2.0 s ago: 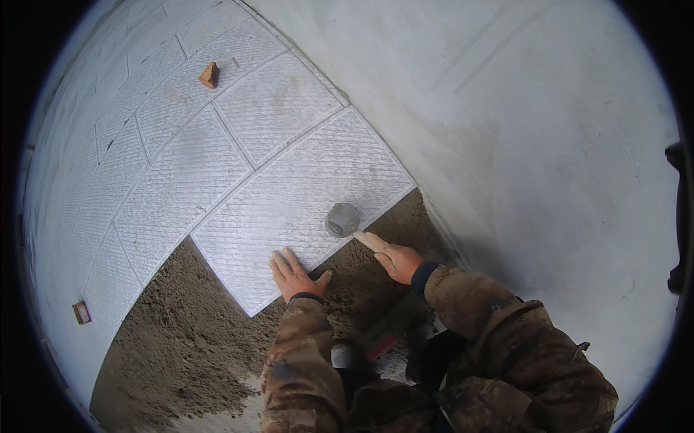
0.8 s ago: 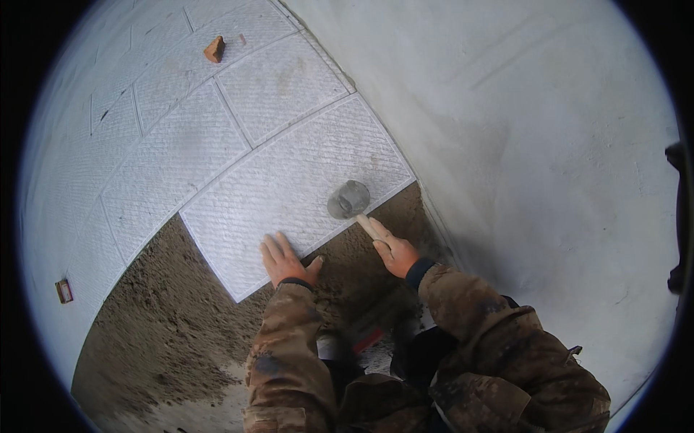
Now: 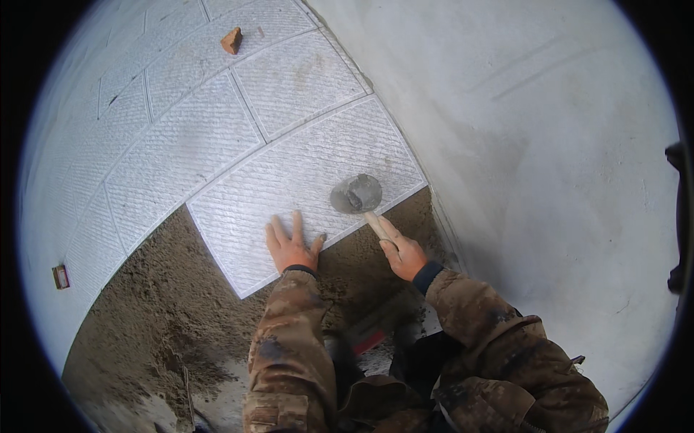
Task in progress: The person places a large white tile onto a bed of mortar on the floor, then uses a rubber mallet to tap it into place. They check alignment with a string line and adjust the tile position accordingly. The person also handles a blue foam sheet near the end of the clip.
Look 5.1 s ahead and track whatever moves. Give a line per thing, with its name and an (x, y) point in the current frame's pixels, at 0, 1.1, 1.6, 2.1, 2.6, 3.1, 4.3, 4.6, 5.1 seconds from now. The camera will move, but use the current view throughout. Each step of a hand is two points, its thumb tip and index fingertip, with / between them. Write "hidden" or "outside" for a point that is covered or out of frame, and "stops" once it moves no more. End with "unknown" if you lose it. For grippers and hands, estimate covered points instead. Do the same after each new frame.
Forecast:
rubber mallet with a wooden handle: (362, 204) (370, 207) (380, 205) (365, 204) (365, 207) (368, 207) (365, 195) (365, 189) (359, 191)
left hand: (319, 240)/(297, 212) (315, 240)/(294, 214) (309, 240)/(291, 217) (309, 241)/(291, 217) (308, 241)/(291, 217) (310, 205)/(293, 190) (309, 206)/(291, 194) unknown
right hand: (383, 245)/(383, 218) (393, 243)/(389, 220) (403, 247)/(404, 221) (385, 243)/(386, 216) (385, 246)/(383, 222) (387, 246)/(388, 222) (380, 232)/(381, 208) (382, 232)/(383, 206) (377, 232)/(378, 209)

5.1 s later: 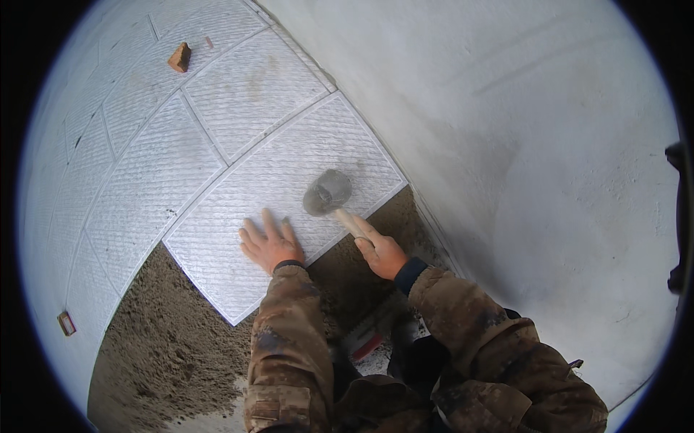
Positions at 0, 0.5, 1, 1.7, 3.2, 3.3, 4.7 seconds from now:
rubber mallet with a wooden handle: (334, 201) (341, 214) (338, 205) (352, 211) (346, 211) (346, 210) (329, 209)
right hand: (358, 243)/(356, 217) (362, 250)/(361, 222) (362, 249)/(363, 221) (370, 252)/(371, 226) (368, 249)/(367, 222) (367, 249)/(367, 222) (352, 252)/(351, 220)

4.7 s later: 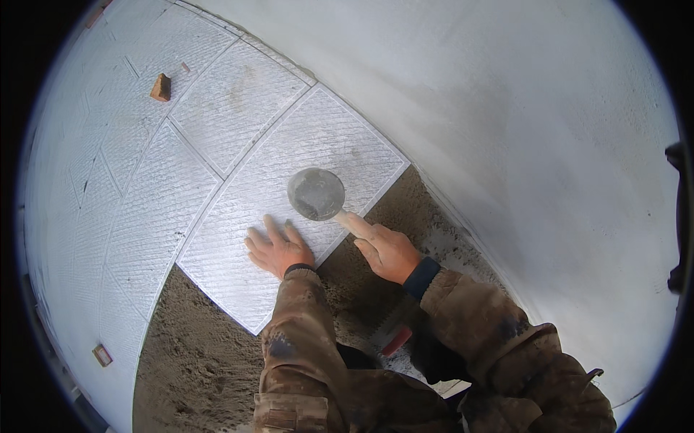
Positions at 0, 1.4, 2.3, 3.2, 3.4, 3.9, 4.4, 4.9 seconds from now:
rubber mallet with a wooden handle: (326, 204) (419, 199) (395, 193) (361, 205) (355, 209) (354, 206) (360, 213) (359, 214)
left hand: (288, 225)/(265, 217) (289, 226)/(266, 218) (317, 262)/(296, 237) stops
right hand: (358, 244)/(351, 212) (434, 240)/(434, 213) (420, 239)/(418, 209) (386, 249)/(382, 223) (383, 250)/(379, 224) (380, 250)/(377, 221) (383, 253)/(380, 224) (385, 257)/(382, 229)

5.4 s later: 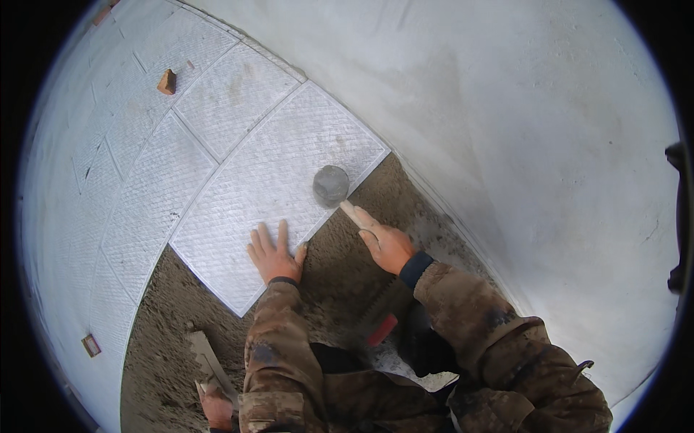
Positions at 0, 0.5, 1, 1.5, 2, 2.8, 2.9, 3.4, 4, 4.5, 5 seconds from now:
rubber mallet with a wooden handle: (337, 195) (337, 193) (335, 193) (417, 219) (435, 254) hidden hidden hidden hidden hidden hidden
left hand: (302, 246)/(283, 222) (305, 246)/(284, 222) (307, 244)/(286, 220) (307, 246)/(286, 222) (296, 245)/(279, 223) (258, 225)/(237, 213) (259, 226)/(238, 214) (260, 233)/(242, 219) (208, 163)/(205, 160) (194, 158)/(194, 158) (181, 243)/(185, 248)
right hand: (364, 236)/(361, 211) (362, 236)/(360, 207) (359, 230)/(355, 204) (441, 255)/(437, 236) (457, 279)/(461, 276) (320, 180)/(318, 158) (312, 177)/(308, 155) (306, 181)/(301, 158) stops

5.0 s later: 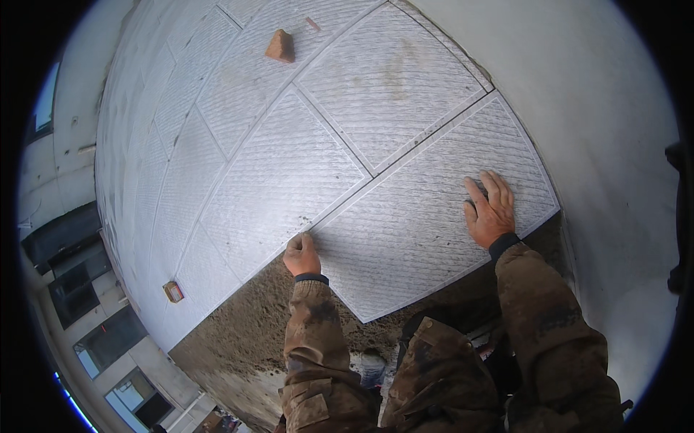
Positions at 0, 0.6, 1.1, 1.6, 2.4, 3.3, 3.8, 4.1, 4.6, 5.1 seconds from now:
left hand: (304, 233)/(306, 236) (304, 232)/(305, 237) (306, 233)/(306, 235) (295, 256)/(284, 244) (294, 235)/(273, 227) (287, 94)/(284, 95) (428, 93)/(426, 88) (463, 103)/(464, 98) (467, 105)/(471, 101) (463, 104)/(468, 90)

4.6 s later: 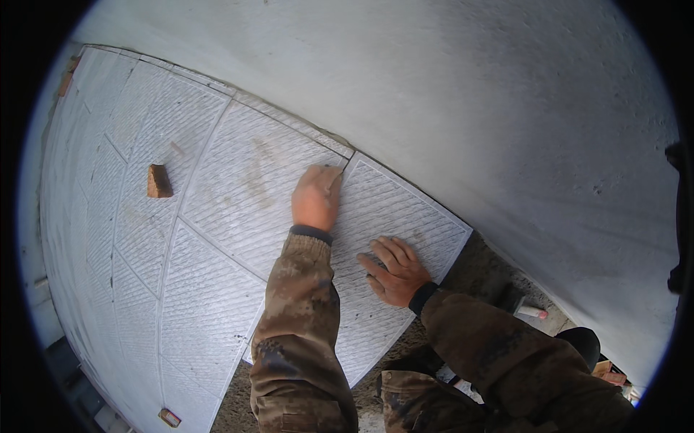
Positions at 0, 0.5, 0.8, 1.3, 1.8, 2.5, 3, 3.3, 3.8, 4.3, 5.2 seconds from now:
rubber mallet with a wooden handle: hidden hidden hidden hidden hidden (503, 291) (486, 265) (478, 257) (486, 263) (467, 297) (499, 293)
left hand: (337, 178)/(339, 172) (332, 180)/(332, 163) (338, 269)/(333, 251) (369, 313)/(356, 296) (364, 308)/(351, 292) (364, 304)/(352, 288) (366, 303)/(353, 288) (368, 303)/(356, 288) (373, 303)/(359, 288) (373, 302)/(360, 287) (364, 302)/(353, 287)
right hand: (371, 277)/(361, 258) (371, 277)/(362, 258) (370, 277)/(361, 257) (368, 273)/(359, 252) (492, 328)/(487, 320) (518, 311)/(521, 302) (497, 298)/(498, 299) (491, 286)/(491, 284) (498, 293)/(496, 291) (480, 323)/(479, 315) (516, 315)/(517, 302)

